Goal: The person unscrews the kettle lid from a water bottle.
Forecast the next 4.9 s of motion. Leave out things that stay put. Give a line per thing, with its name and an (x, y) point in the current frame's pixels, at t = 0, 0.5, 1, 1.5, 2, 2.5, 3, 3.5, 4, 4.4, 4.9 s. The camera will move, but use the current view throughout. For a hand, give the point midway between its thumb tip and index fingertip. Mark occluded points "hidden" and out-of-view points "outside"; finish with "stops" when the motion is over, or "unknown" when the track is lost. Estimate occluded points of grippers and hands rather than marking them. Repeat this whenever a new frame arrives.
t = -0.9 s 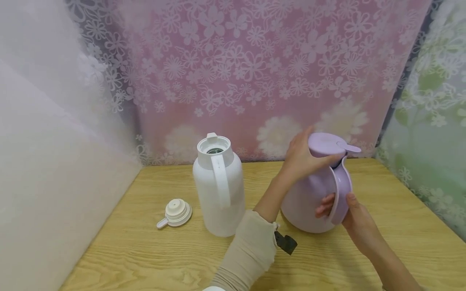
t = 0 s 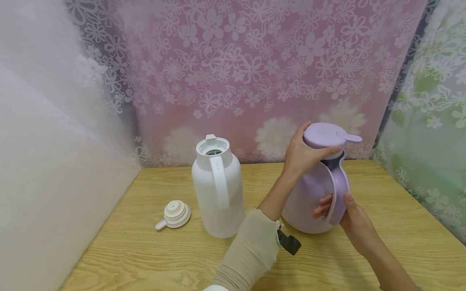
purple kettle lid: (325, 136) (318, 127) (303, 133) (297, 143) (290, 158) (284, 171) (277, 185) (275, 193) (272, 198) (273, 202) (271, 204)
left hand: (328, 133) (321, 124) (307, 129) (300, 139) (295, 155) (287, 169) (282, 183) (277, 191) (276, 195) (280, 198) (282, 201)

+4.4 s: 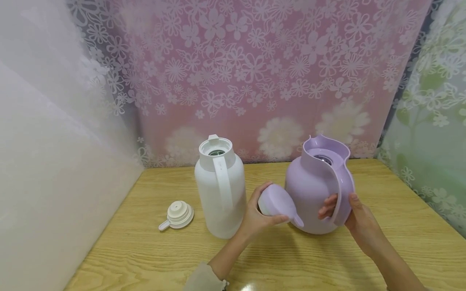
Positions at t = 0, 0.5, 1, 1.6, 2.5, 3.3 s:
purple kettle lid: (277, 202) (275, 205) (279, 217) (274, 231) (272, 241) (275, 240)
left hand: (284, 198) (286, 202) (291, 217) (284, 234) (280, 249) (286, 246)

